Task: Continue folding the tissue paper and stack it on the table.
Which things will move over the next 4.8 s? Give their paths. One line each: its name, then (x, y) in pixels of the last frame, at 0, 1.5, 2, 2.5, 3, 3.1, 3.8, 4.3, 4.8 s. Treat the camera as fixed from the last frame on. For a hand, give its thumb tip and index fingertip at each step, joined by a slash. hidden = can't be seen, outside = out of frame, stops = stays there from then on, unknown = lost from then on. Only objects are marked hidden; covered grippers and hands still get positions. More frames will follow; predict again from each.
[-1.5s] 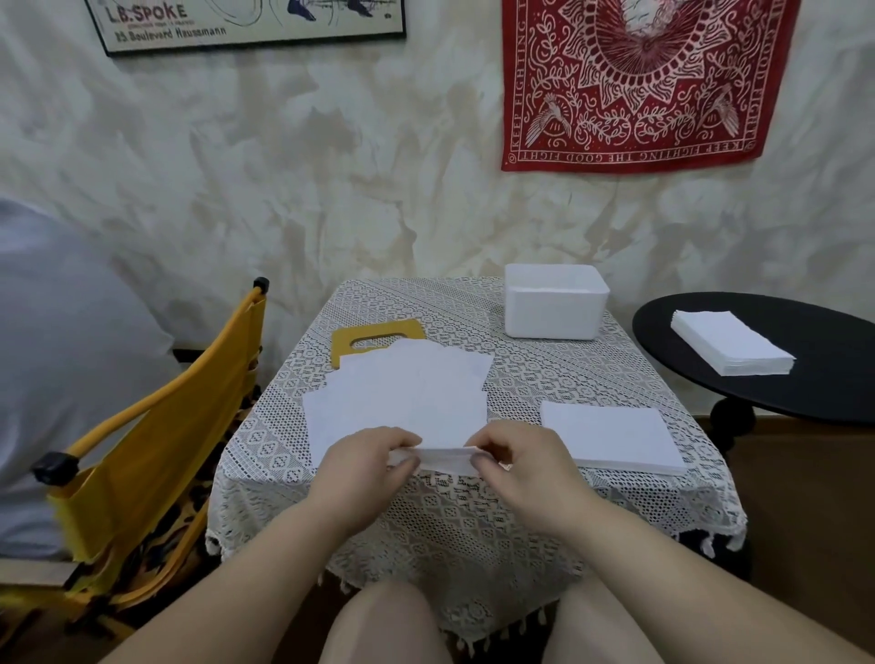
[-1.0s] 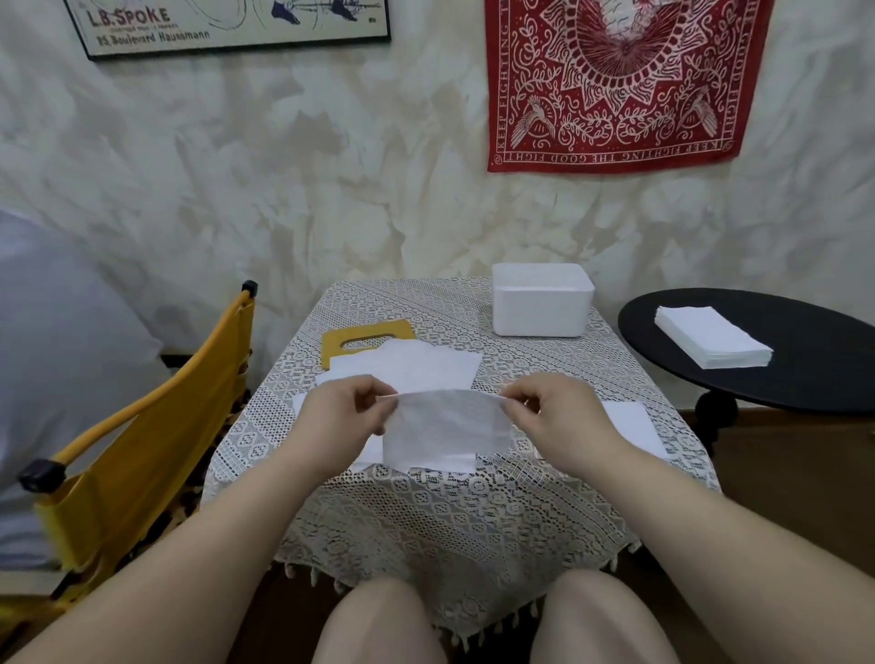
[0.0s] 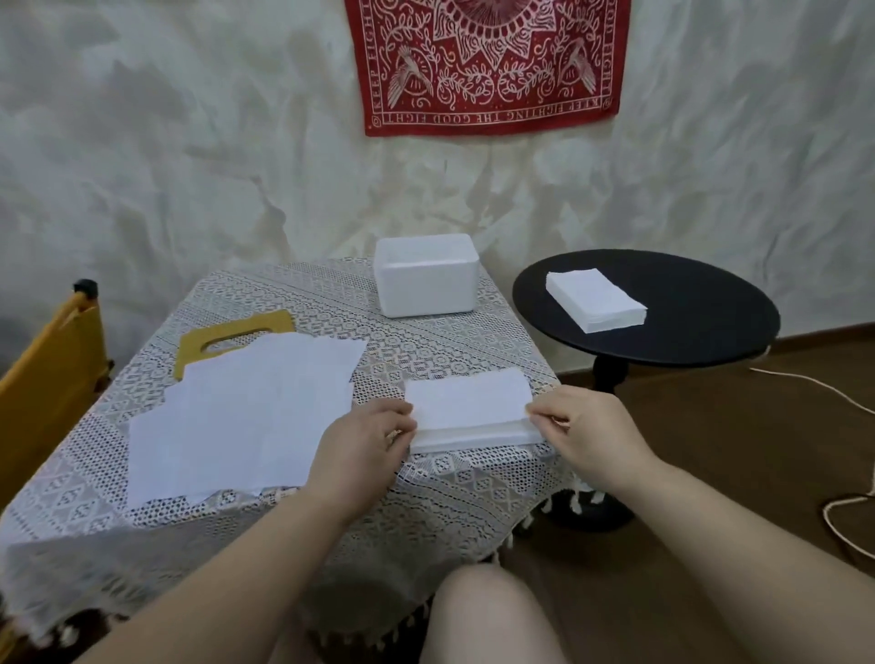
white tissue sheet: (276, 418) (276, 418) (276, 418) (276, 418) (276, 418) (276, 418) (276, 418) (245, 434) (251, 427)
left hand: (411, 431)/(415, 425) (423, 439)/(416, 417) (425, 442)/(417, 427) (420, 437)/(418, 424) (396, 418)/(398, 401) (361, 419)/(366, 401) (208, 469)/(157, 438) (181, 459)/(138, 427) (185, 428)/(185, 419)
right hand: (534, 419)/(525, 414) (534, 432)/(536, 409) (530, 437)/(529, 424) (530, 440)/(527, 438) (509, 425)/(506, 414) (469, 430)/(465, 418) (314, 462)/(323, 436) (315, 464)/(326, 433) (316, 465)/(329, 410)

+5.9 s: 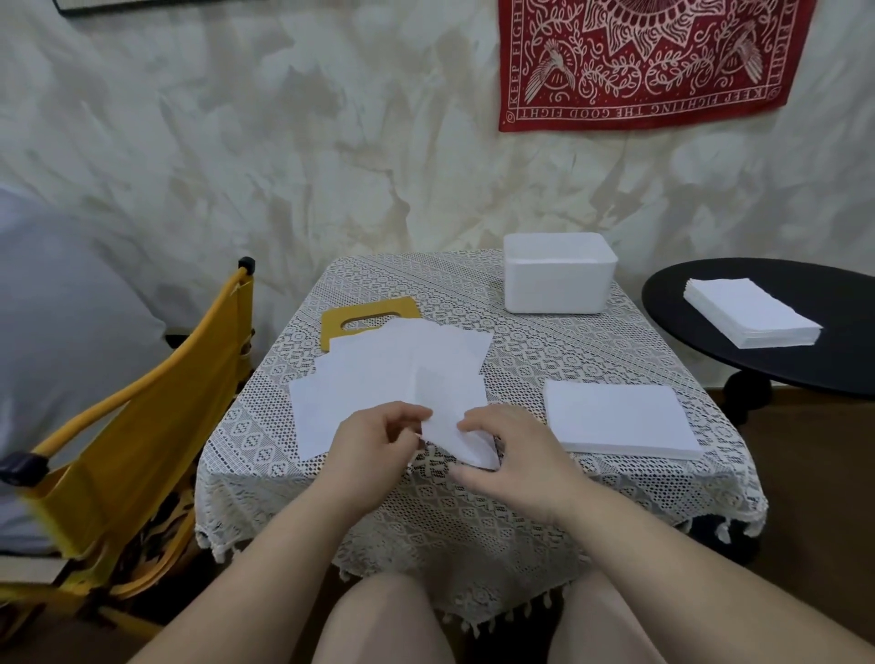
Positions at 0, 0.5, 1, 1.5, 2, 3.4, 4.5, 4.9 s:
white tissue sheet: (453, 413) (457, 420) (490, 422) (588, 379) (614, 399) (610, 412) hidden hidden
stack of folded white tissues: (619, 420) (619, 420) (619, 420) (619, 420) (619, 420) (619, 420) (622, 411) (606, 402)
left hand: (411, 429)/(435, 417) (420, 412)/(428, 408) (429, 405)/(435, 403) (529, 360)/(533, 362) (571, 413)/(575, 403) (566, 437)/(560, 420) (578, 444)/(564, 409) (567, 401)/(562, 384)
right hand: (447, 465)/(453, 422) (479, 414)/(473, 414) (529, 381)/(526, 383) (664, 345)/(655, 351) (704, 422)/(700, 422) (689, 451)/(687, 448) (678, 422)/(682, 431) (631, 443)/(628, 416)

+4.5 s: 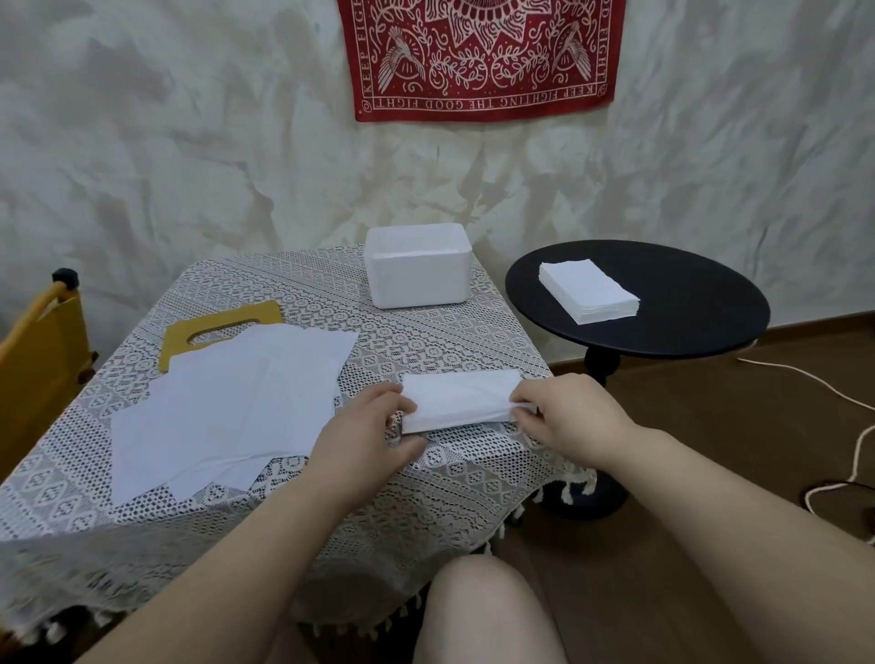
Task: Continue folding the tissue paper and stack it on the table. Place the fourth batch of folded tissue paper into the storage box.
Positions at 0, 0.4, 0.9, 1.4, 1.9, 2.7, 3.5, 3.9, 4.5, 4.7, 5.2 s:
stack of folded white tissues: (462, 400) (448, 392) (421, 371) (420, 371) (413, 373) (396, 367) (373, 350) (416, 291) (442, 254) (445, 242) (436, 242)
white plastic storage box: (417, 266) (417, 266) (417, 266) (417, 266) (417, 266) (417, 266) (417, 266) (417, 266) (412, 254) (409, 255) (422, 326)
left hand: (427, 438)/(415, 404) (414, 396)/(411, 379) (402, 359)/(414, 348) (398, 345)/(407, 330) (388, 350)/(401, 341) (359, 336)/(366, 331) (337, 347)/(343, 349) (350, 272)/(356, 274) (364, 255)/(370, 277) (357, 263)/(368, 285) (361, 293)/(367, 320)
right hand: (513, 403)/(520, 410) (476, 429)/(474, 403) (447, 390)/(441, 342) (437, 363)/(438, 322) (427, 362)/(431, 336) (435, 371)/(435, 360) (436, 346)/(426, 335) (472, 308)/(468, 298) (489, 288)/(482, 280) (495, 280)/(489, 269) (499, 282)/(490, 267)

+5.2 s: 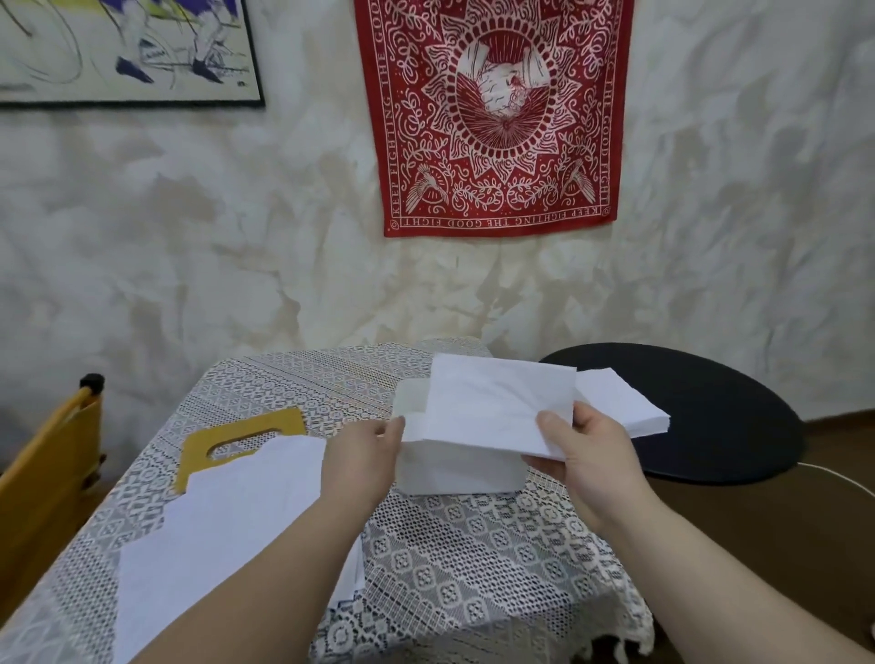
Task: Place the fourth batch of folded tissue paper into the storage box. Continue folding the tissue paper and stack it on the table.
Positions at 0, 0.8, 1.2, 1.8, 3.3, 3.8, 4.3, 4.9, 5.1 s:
stack of folded white tissues: (498, 407) (472, 425) (458, 435) (450, 394) stops
white plastic storage box: (455, 449) (461, 445) (459, 444) (457, 440) (455, 436) (459, 428) (450, 403) (452, 410) (452, 410)
left hand: (394, 415)/(398, 441) (410, 484)/(401, 448) (411, 489)/(401, 449) (410, 487)/(397, 449) (419, 486)/(401, 445) (416, 453)/(402, 434) (411, 411)/(396, 394) (280, 579)/(272, 549) (275, 612)/(263, 559)
right hand: (539, 414)/(530, 399) (509, 421)/(501, 416) (496, 435)/(488, 438) (486, 440)/(498, 386) (455, 468)/(459, 441) (535, 489)/(511, 470) (517, 456)/(494, 431) (347, 545)/(350, 522) (328, 582)/(342, 540)

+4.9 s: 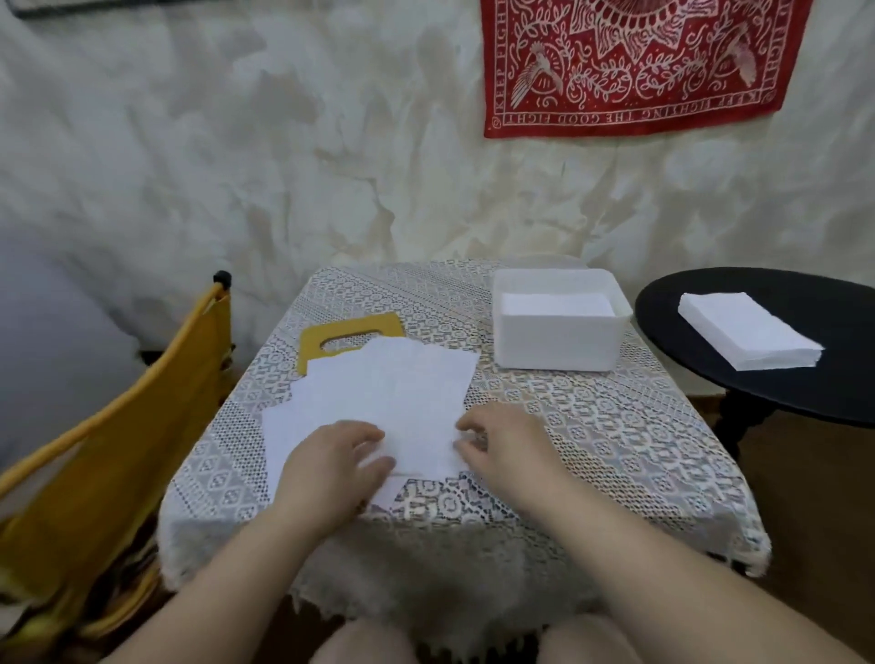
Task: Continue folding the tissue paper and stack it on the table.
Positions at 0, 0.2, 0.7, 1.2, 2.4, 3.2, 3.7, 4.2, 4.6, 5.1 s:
white tissue sheet: (399, 418) (399, 418) (396, 418) (400, 421) (408, 422) (441, 451) (512, 445) (565, 447) (597, 351) (591, 456)
left hand: (392, 453)/(383, 428) (388, 477)/(376, 434) (378, 465)/(371, 447) (365, 457)/(367, 448) (348, 420)/(358, 394) (421, 441)/(428, 432) (448, 445)/(455, 447) (497, 410)/(500, 412) (536, 376)/(544, 370) (530, 475)/(533, 471)
right hand: (451, 432)/(452, 414) (434, 460)/(444, 429) (439, 455)/(436, 444) (432, 460)/(432, 431) (445, 448)/(456, 382) (440, 459)/(438, 411) (550, 424)/(547, 435) (629, 407)/(621, 409) (692, 374)/(682, 371) (669, 485)/(659, 491)

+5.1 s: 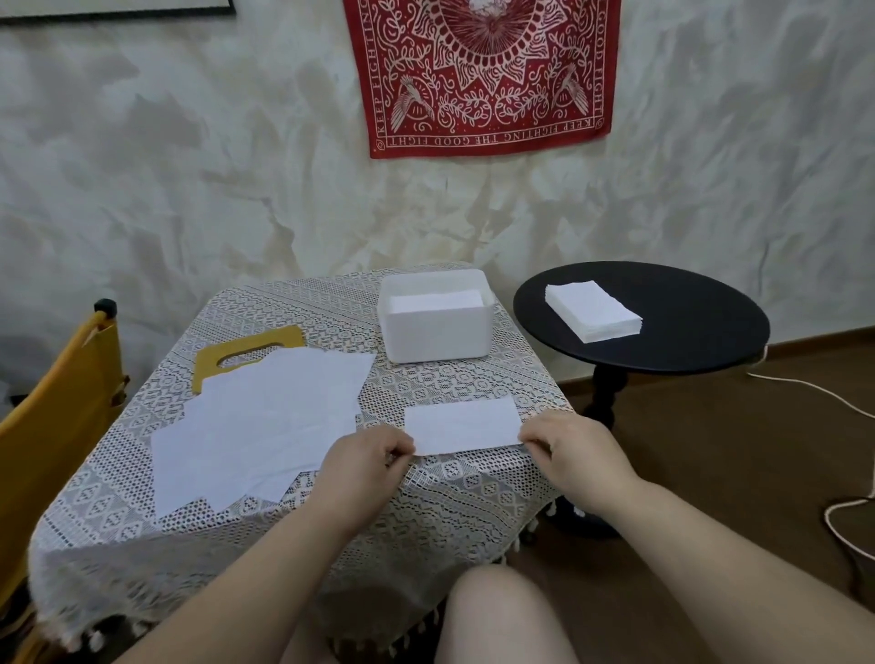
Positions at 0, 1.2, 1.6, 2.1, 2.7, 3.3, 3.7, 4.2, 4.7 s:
white tissue sheet: (298, 408) (298, 408) (298, 408) (289, 416) (285, 423) (276, 419) (304, 414) (312, 450) (306, 452)
left hand: (411, 449)/(415, 446) (354, 440)/(367, 409) (253, 433)/(242, 407) (244, 432)/(246, 406) (235, 424)/(238, 394) (227, 427)/(200, 389) (255, 424)/(272, 405) (304, 458)/(303, 430) (291, 444)/(300, 441)
right hand: (524, 439)/(518, 446) (521, 433)/(503, 424) (340, 414)/(346, 393) (341, 406)/(333, 404) (332, 403)/(321, 401) (342, 458)/(338, 428) (341, 455)/(346, 394) (344, 436)/(342, 437) (315, 442)/(320, 393)

